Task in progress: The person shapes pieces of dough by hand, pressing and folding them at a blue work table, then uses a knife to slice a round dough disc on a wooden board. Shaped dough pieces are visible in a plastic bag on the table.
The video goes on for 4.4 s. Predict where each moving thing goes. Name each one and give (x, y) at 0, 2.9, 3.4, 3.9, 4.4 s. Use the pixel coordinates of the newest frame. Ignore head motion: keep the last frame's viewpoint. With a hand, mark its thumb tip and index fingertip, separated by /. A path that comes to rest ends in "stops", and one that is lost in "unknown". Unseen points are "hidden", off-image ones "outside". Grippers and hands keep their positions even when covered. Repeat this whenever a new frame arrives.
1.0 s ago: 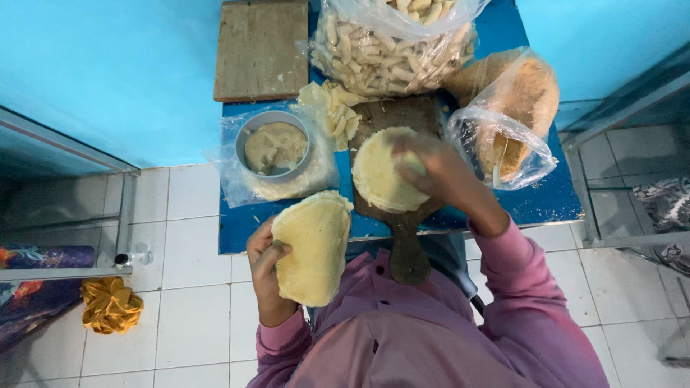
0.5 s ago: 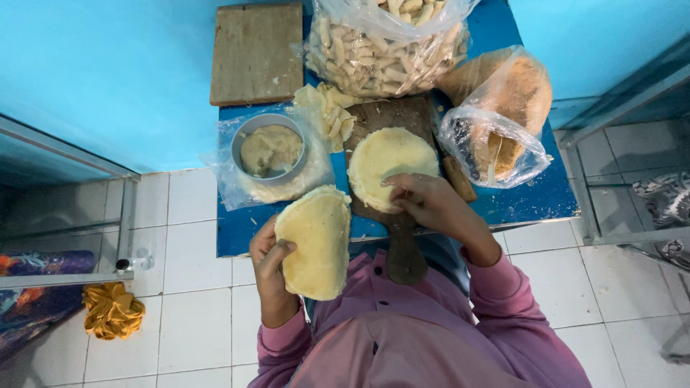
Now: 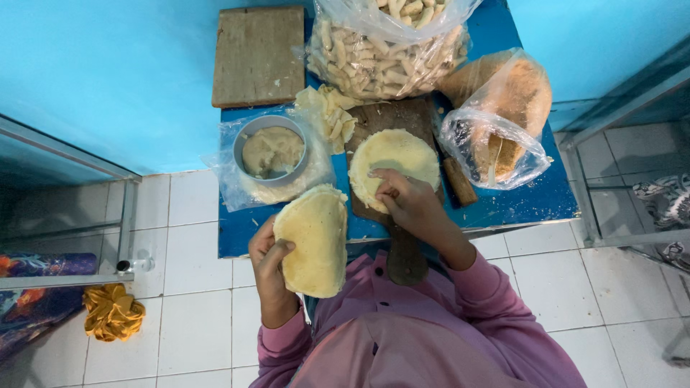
stack of thin round dough wrappers: (313, 241) (546, 232) (535, 238) (501, 206) (408, 208)
right hand: (380, 197)/(375, 172) (550, 258)/(593, 203) (538, 266)/(585, 209) (519, 252)/(565, 186) (425, 196)/(468, 125)

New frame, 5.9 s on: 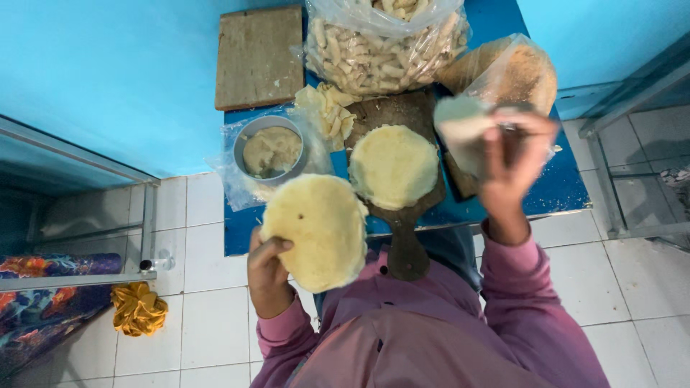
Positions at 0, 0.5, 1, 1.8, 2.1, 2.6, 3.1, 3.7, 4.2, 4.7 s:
stack of thin round dough wrappers: (315, 232) (311, 221) (330, 220) (362, 213) (364, 212) (367, 213) (366, 226) (312, 233) (290, 236) (312, 233)
thin round dough wrapper: (466, 129) (394, 162) (395, 163) (395, 161) (395, 161) (395, 161) (395, 161) (395, 161) hidden hidden
thin round dough wrapper with a small hole: (315, 232) (311, 221) (330, 221) (362, 213) (366, 212) (372, 219) (382, 223) (411, 211) (394, 160) (396, 160)
left hand: (284, 245)/(297, 217) (295, 244)/(290, 234) (303, 235)/(301, 227) (353, 251)/(363, 229) (362, 250)/(374, 235) (356, 236)/(367, 230) (366, 230)/(366, 231) (275, 236)/(278, 218) (260, 243)/(256, 225) (283, 235)/(289, 217)
right hand: (481, 128)/(491, 118) (396, 202)/(380, 184) (390, 201)/(384, 181) (376, 259)/(376, 222) (368, 253)/(372, 212) (393, 223)/(399, 190) (380, 231)/(399, 165) (449, 199)/(469, 150) (412, 179)/(384, 157) (400, 187)/(394, 173)

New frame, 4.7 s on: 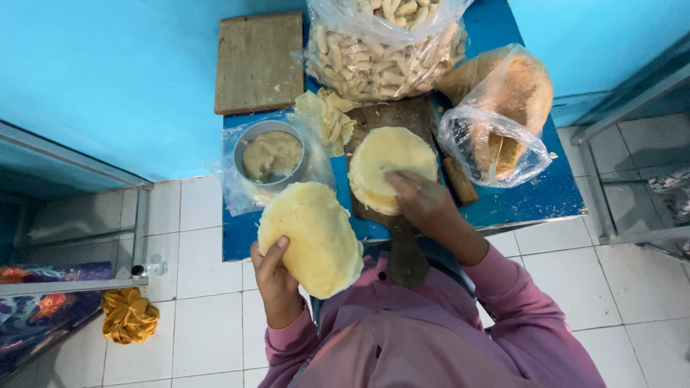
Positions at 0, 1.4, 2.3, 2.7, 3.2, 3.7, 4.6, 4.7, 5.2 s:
stack of thin round dough wrappers: (310, 238) (309, 232) (313, 230) (358, 214) (369, 212) (358, 225) (263, 268) (248, 276) (263, 258)
thin round dough wrapper: hidden hidden hidden hidden (374, 218) (376, 233) (445, 238) (458, 226) (393, 162)
left hand: (281, 240)/(287, 222) (280, 235)/(285, 217) (286, 230)/(292, 211) (319, 229)/(340, 246) (368, 244)/(372, 222) (358, 230)/(356, 227) (219, 265)/(233, 235) (209, 267)/(219, 239) (220, 254)/(234, 228)
right hand: (399, 192)/(393, 178) (386, 149)/(364, 122) (375, 202)/(360, 186) (353, 274)/(359, 239) (384, 234)/(388, 204) (383, 236)/(393, 181) (454, 234)/(473, 167) (448, 228)/(460, 163) (398, 197)/(369, 176)

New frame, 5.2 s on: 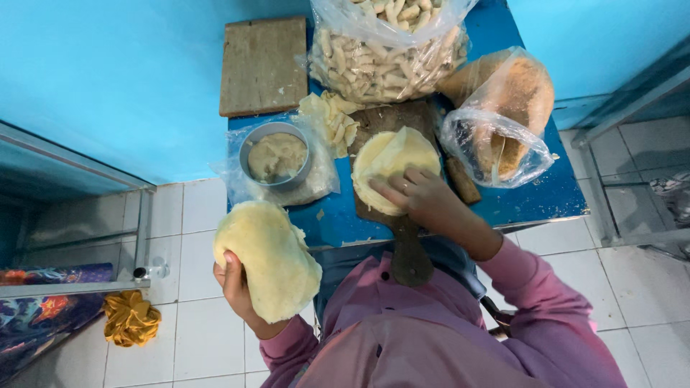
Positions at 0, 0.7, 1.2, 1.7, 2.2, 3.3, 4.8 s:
stack of thin round dough wrappers: (267, 259) (291, 247) (305, 248) (312, 249) (310, 247) (307, 246) (367, 206)
thin round dough wrapper: (396, 164) (395, 165) (397, 166) (400, 158) (394, 113) (392, 175) (400, 166)
left hand: (225, 255)/(238, 229) (254, 238)/(270, 224) (276, 243)/(286, 232) (285, 241)/(298, 233) (283, 240)/(295, 231) (280, 240)/(292, 234) (338, 226)/(350, 244)
right hand: (401, 198)/(372, 177) (401, 168)/(381, 145) (415, 196)/(400, 169) (427, 142)/(415, 122) (421, 122)/(386, 96) (401, 144)/(395, 123) (364, 250)/(372, 220)

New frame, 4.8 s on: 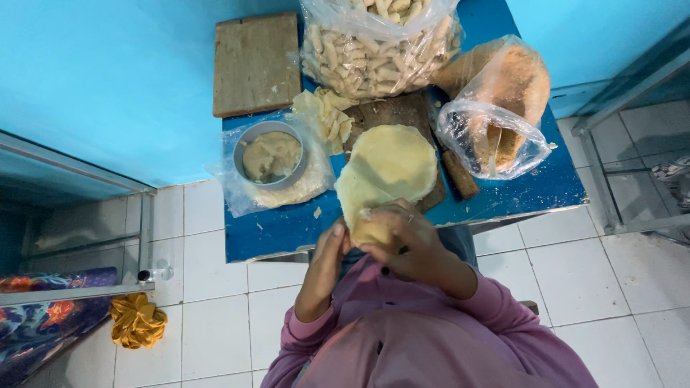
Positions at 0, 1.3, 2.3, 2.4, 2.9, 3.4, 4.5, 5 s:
stack of thin round dough wrappers: (364, 203) (366, 223) (364, 206) (365, 205) (367, 201) (356, 205) (277, 243) (277, 241)
thin round dough wrapper: hidden hidden (369, 208) (370, 207) (372, 204) (378, 218) (427, 206) (392, 160)
left hand: (336, 224)/(350, 241) (374, 235)/(367, 223) (349, 214)/(358, 195) (353, 215)/(358, 193) (357, 217)/(359, 191) (346, 219)/(343, 193) (249, 239)/(256, 206) (249, 239)/(254, 206)
right hand: (363, 247)/(369, 216) (388, 244)/(393, 206) (376, 267)/(378, 227) (372, 262)/(379, 225) (380, 238)/(388, 211) (409, 202)/(415, 176) (451, 174)/(464, 141) (389, 205)/(367, 180)

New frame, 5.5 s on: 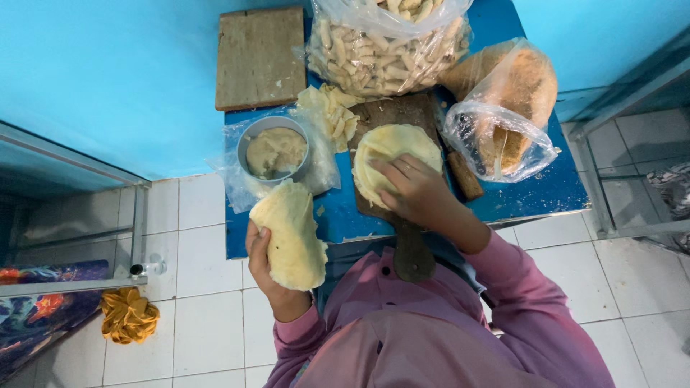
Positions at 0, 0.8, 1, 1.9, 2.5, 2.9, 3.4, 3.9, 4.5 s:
stack of thin round dough wrappers: (289, 235) (291, 234) (296, 235) (317, 230) (353, 216) (349, 218) (347, 217) (361, 217) (359, 222)
left hand: (261, 230)/(269, 200) (264, 228)/(273, 198) (268, 229)/(279, 199) (302, 221)/(303, 203) (349, 222)/(348, 215) (343, 217)/(339, 216) (338, 221)/(336, 210) (355, 230)/(351, 231) (357, 236)/(355, 235)
right hand: (384, 192)/(373, 164) (427, 154)/(435, 130) (425, 155)/(431, 124) (420, 164)/(429, 133) (373, 228)/(370, 189) (373, 231)/(362, 195) (371, 230)/(361, 197) (368, 227)/(381, 198) (380, 227)/(393, 193)

